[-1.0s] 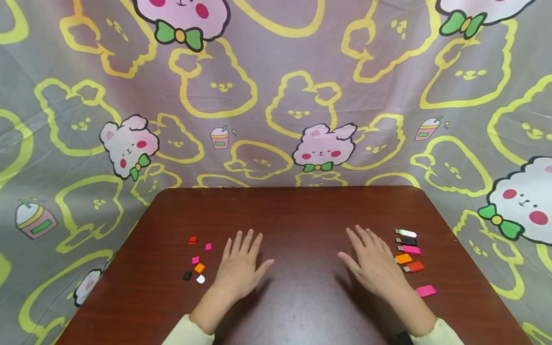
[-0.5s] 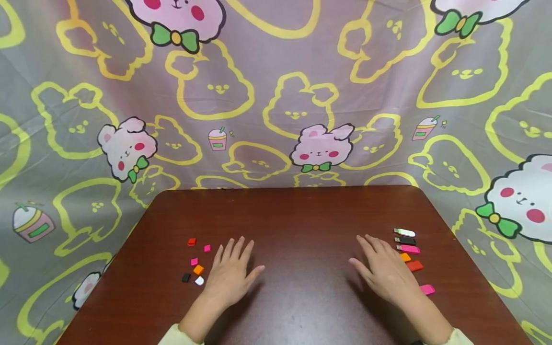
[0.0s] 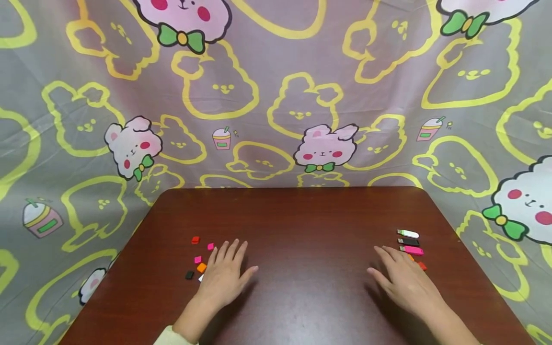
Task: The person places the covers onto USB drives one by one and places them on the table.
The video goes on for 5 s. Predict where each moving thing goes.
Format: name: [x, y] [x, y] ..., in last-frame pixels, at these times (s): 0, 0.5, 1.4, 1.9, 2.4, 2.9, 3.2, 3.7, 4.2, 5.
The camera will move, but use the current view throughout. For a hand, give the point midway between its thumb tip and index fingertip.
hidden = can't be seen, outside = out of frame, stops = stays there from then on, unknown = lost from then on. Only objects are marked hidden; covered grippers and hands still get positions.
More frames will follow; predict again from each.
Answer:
pink USB drive: [425, 292] [425, 292] [425, 292] [425, 292] [425, 292] [424, 295] [424, 296] [423, 294] [424, 292] [414, 285]
left hand: [251, 256] [239, 254] [216, 252] [206, 253] [197, 257] [199, 258] [197, 259] [192, 260] [188, 259] [204, 257]
right hand: [373, 260] [387, 270] [406, 287] [413, 295] [419, 299] [421, 303] [421, 303] [420, 299] [422, 297] [412, 294]

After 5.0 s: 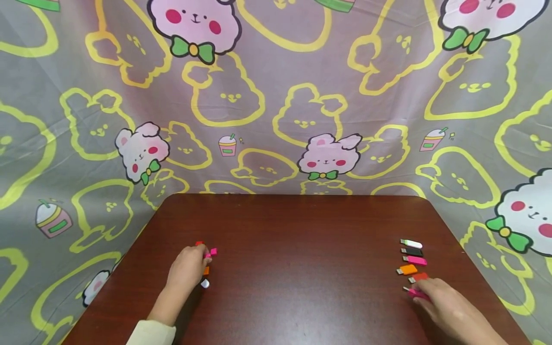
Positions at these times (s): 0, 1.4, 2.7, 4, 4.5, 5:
pink USB drive: [417, 292] [390, 286] [373, 283] [361, 281] [356, 281] [353, 281]
pink USB cap: [208, 256] [239, 263] [261, 266] [276, 270] [280, 271] [284, 272]
left hand: [207, 261] [239, 268] [260, 270] [274, 272] [278, 273] [281, 274]
right hand: [415, 303] [388, 293] [371, 290] [359, 286] [354, 286] [351, 286]

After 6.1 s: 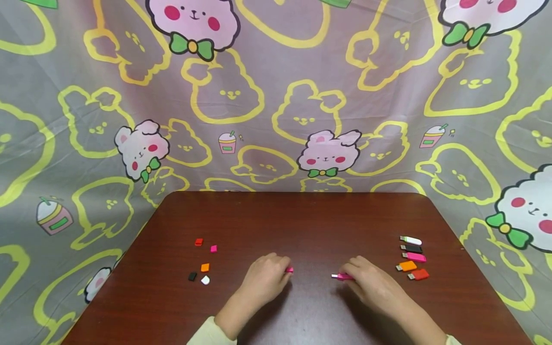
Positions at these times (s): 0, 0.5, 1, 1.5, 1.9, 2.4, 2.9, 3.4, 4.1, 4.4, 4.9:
pink USB drive: [343, 276] [339, 277] [334, 276] [327, 277] [325, 276] [323, 276] [322, 277] [321, 277] [317, 275] stops
pink USB cap: [290, 270] [296, 272] [299, 273] [302, 273] [304, 274] [307, 275] [308, 276] [311, 276] [308, 274] stops
left hand: [288, 272] [295, 274] [298, 276] [300, 277] [302, 276] [305, 278] [308, 280] [310, 280] [305, 277] stops
right hand: [342, 282] [337, 281] [332, 281] [325, 281] [323, 280] [322, 281] [321, 281] [319, 281] [313, 278] stops

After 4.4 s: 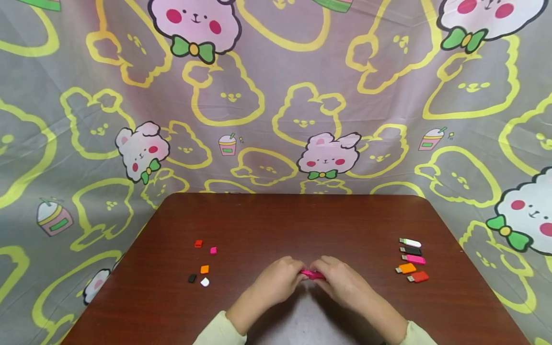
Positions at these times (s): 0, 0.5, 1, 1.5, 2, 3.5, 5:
pink USB drive: [316, 275] [316, 275] [315, 278] [315, 283] [314, 289] [314, 295] [315, 295]
pink USB cap: [305, 272] [305, 273] [305, 276] [305, 282] [306, 288] [306, 294] [304, 294]
left hand: [305, 276] [304, 279] [305, 278] [302, 285] [303, 290] [303, 290] [255, 263]
right hand: [312, 278] [314, 279] [316, 281] [316, 288] [316, 294] [319, 293] [379, 267]

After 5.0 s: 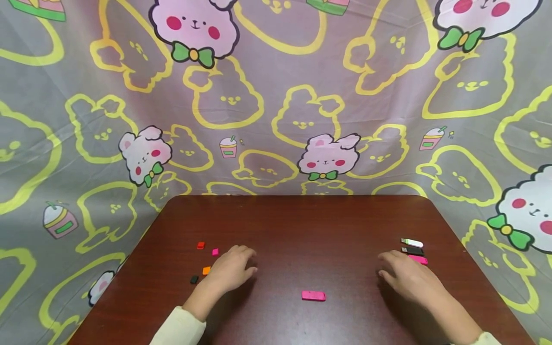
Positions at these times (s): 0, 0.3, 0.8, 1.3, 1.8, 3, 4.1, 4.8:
pink USB drive: [418, 259] [418, 259] [418, 259] [418, 259] [416, 259] [415, 258] [417, 251] [398, 250]
pink USB cap: [215, 252] [215, 252] hidden hidden hidden [217, 252] [218, 252] [237, 254]
left hand: [256, 264] [248, 262] [236, 259] [228, 255] [224, 254] [216, 254] [218, 255] [238, 260]
right hand: [380, 267] [390, 266] [398, 266] [412, 265] [419, 265] [416, 265] [419, 257] [397, 256]

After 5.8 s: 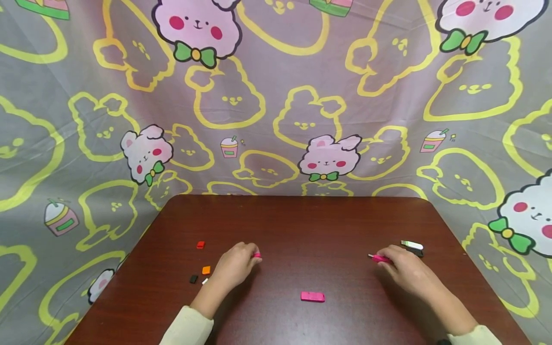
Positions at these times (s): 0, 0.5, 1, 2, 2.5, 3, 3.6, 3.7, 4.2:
pink USB drive: [379, 258] [372, 260] [363, 261] [351, 262] [342, 263] [336, 267] [329, 269] [327, 269] [324, 270]
pink USB cap: [258, 255] [265, 256] [271, 258] [284, 261] [290, 263] [294, 265] [299, 267] stops
left hand: [258, 261] [266, 261] [272, 262] [285, 266] [291, 268] [295, 269] [299, 272] stops
right hand: [379, 264] [371, 265] [362, 266] [349, 268] [340, 268] [334, 271] [327, 273] [325, 274] [322, 274]

